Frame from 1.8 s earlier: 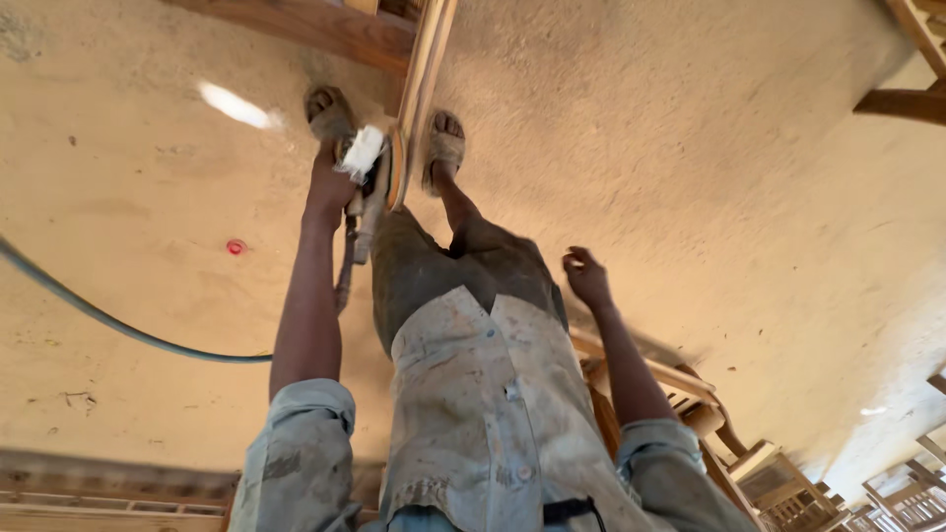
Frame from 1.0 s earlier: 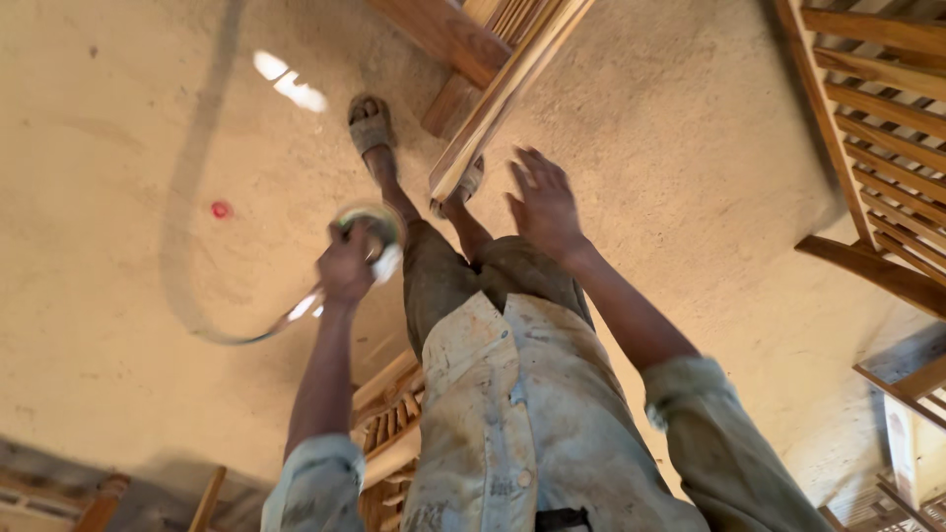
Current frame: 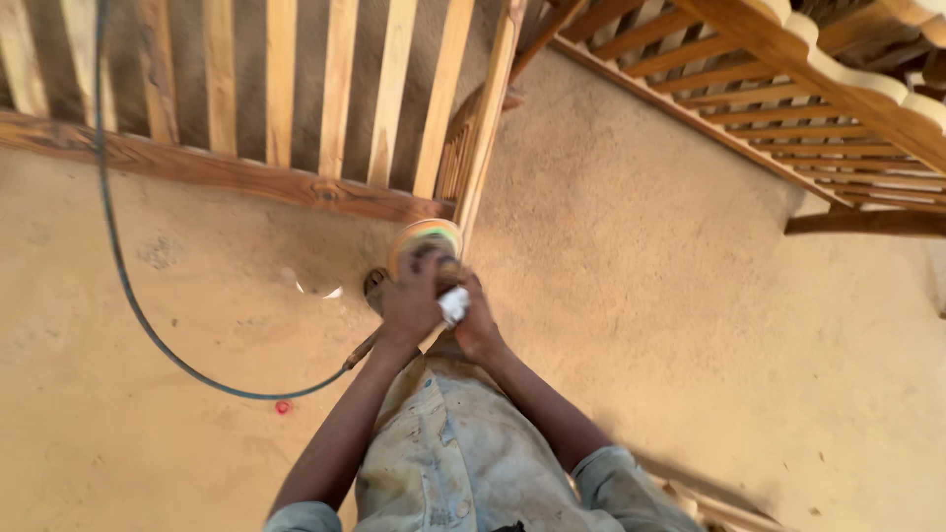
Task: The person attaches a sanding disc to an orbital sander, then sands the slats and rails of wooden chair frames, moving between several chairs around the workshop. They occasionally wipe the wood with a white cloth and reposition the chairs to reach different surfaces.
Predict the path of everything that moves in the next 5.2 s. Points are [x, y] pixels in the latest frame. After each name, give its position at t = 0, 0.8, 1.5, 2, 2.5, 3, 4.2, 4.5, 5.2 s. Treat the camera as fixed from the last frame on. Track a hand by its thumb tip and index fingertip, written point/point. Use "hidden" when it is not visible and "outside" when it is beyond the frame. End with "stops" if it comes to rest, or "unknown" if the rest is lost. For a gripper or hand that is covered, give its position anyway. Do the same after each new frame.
orbital sander: [429, 259] [534, 266] [520, 295] [563, 225] [686, 286] [801, 93] [488, 136] [477, 134] [460, 112]
dark green air hose: [126, 281] [133, 257] [249, 269] [628, 97] [479, 242] [499, 154] [575, 250] [523, 223] [517, 212]
left hand: [453, 297]/[442, 255] [257, 301]/[200, 269] [209, 180]/[203, 183] [598, 153]/[636, 118] [476, 222]/[468, 197] [534, 101]/[505, 98] [479, 141]/[473, 160] [470, 134]/[469, 150] [460, 113]/[444, 121]
right hand: [467, 272]/[444, 271] [572, 279]/[537, 254] [530, 292]/[523, 290] [565, 222]/[558, 223] [692, 281]/[693, 280] [790, 100]/[814, 93] [489, 10]/[438, 16] outside/[429, 4] [453, 11]/[413, 13]

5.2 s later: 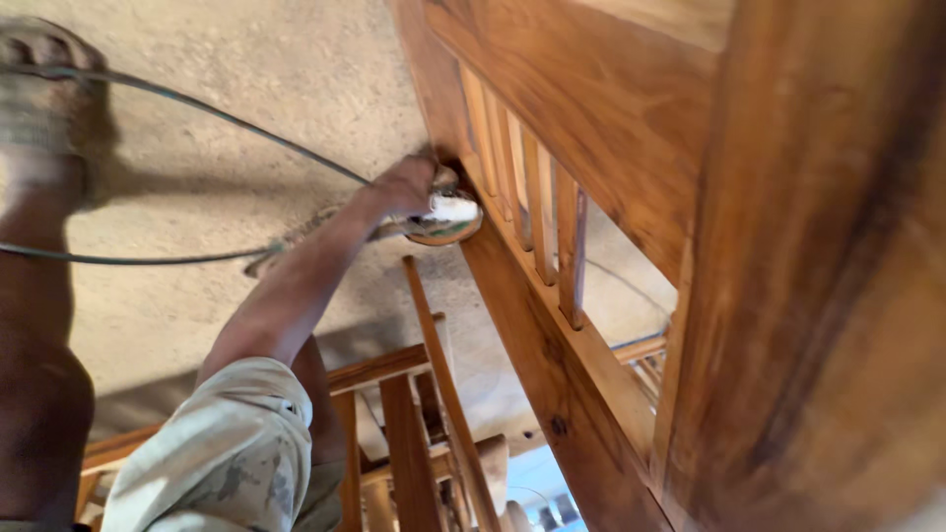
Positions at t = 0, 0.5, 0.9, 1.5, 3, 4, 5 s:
orbital sander: [442, 208] [482, 354] [536, 518] [346, 301] [340, 479] [455, 469] [267, 487]
dark green air hose: [177, 98] [105, 132] [97, 302] [113, 141] hidden outside outside
left hand: [443, 211]/[453, 175] [470, 365]/[489, 306] outside/[540, 426] [420, 300]/[440, 237] [353, 512]/[382, 461] [456, 486]/[482, 396] [255, 520]/[272, 444]
right hand: [683, 502]/[765, 471] outside/[708, 520] outside/[706, 528] outside outside/[674, 468] [599, 495]/[607, 419] outside/[655, 493]

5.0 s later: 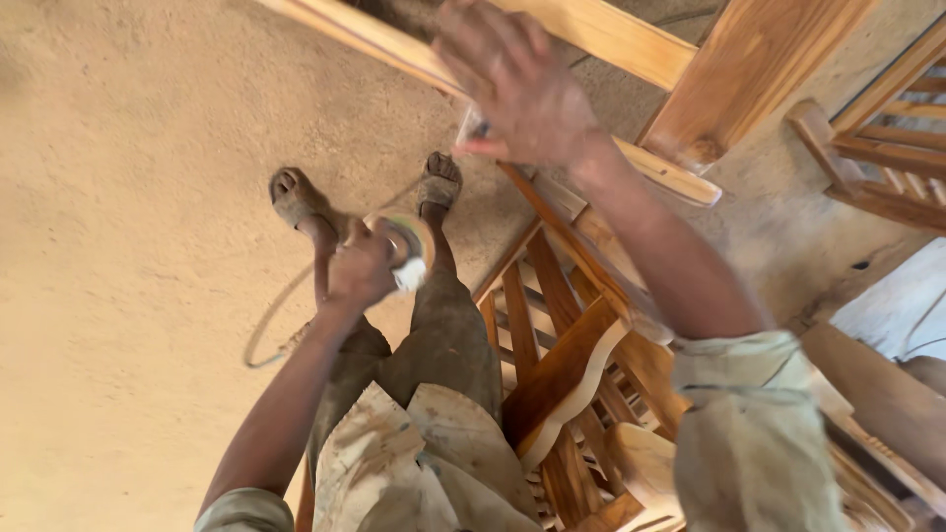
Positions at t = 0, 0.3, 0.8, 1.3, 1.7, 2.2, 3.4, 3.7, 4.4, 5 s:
orbital sander: [396, 248] [360, 249] [310, 287] [291, 304] [262, 330] [138, 347] [346, 168] [360, 180] [356, 172] [397, 186]
dark green air hose: [266, 318] [273, 330] [252, 333] [230, 344] [216, 428] [399, 234] [312, 170] [390, 134] [377, 135] [347, 167]
left hand: [404, 268]/[380, 224] [369, 266]/[329, 224] [318, 304]/[279, 270] [301, 317]/[258, 286] [262, 346]/[222, 312] [164, 360]/[84, 322] [360, 174]/[324, 156] [362, 192]/[337, 171] [372, 172]/[341, 164] [401, 202]/[386, 170]
right hand: [455, 157]/[448, 55] [460, 200]/[473, 125] [495, 175]/[486, 125] [467, 143]/[467, 104] [471, 190]/[455, 123] [357, 333]/[378, 301] [633, 51]/outside [808, 39]/outside [839, 56]/outside [766, 78]/outside

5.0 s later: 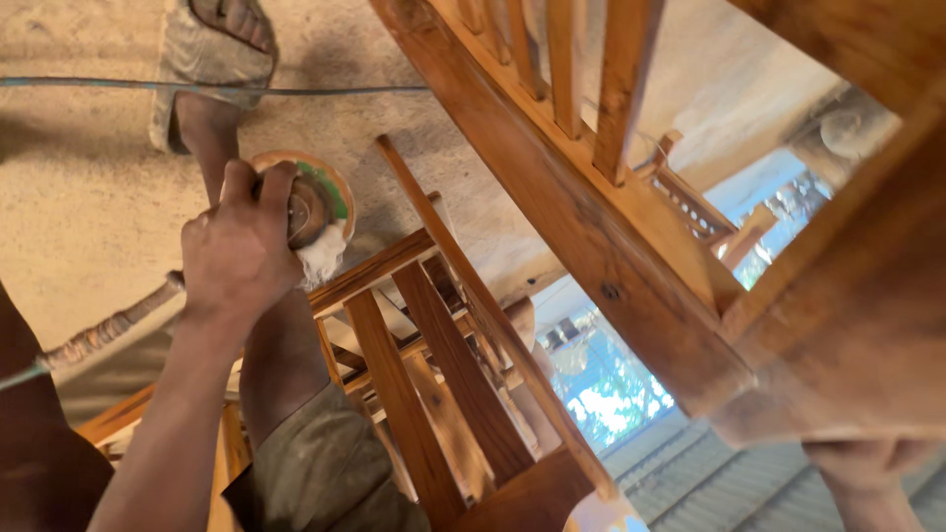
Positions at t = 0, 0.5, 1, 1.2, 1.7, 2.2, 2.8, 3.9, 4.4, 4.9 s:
orbital sander: [301, 207] [213, 215] [201, 199] [195, 189] [197, 178] [186, 166] [193, 170] hidden outside outside
dark green air hose: [148, 86] [102, 79] [94, 81] [109, 81] [147, 84] [213, 84] [232, 85] [346, 113] stops
left hand: [297, 234]/[288, 170] [199, 255]/[157, 174] [191, 232]/[118, 155] [193, 232]/[112, 151] [214, 210]/[109, 147] [211, 194]/[92, 140] [224, 200]/[113, 148] [246, 111]/[198, 52] [134, 299]/[138, 245] outside
right hand: [804, 396]/[870, 383] [593, 372]/[621, 307] [640, 337]/[619, 277] [647, 340]/[624, 285] [621, 342]/[623, 285] [626, 329]/[663, 300] [625, 325]/[618, 285] [650, 359]/[640, 364] [551, 309]/[560, 287] [418, 254]/[466, 215]

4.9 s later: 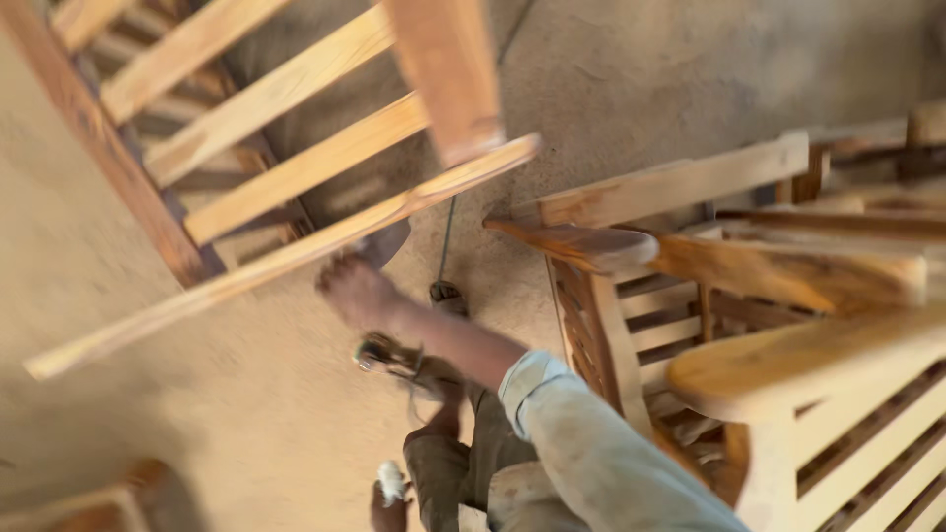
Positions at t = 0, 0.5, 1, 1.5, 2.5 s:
left hand: [403, 466]/[389, 460] [407, 346]/[397, 313] [410, 265]/[403, 227] [437, 227]/[421, 182] outside
right hand: [337, 298]/[324, 280] [451, 319]/[452, 315] [531, 172]/[528, 188] [534, 150]/[539, 157] outside

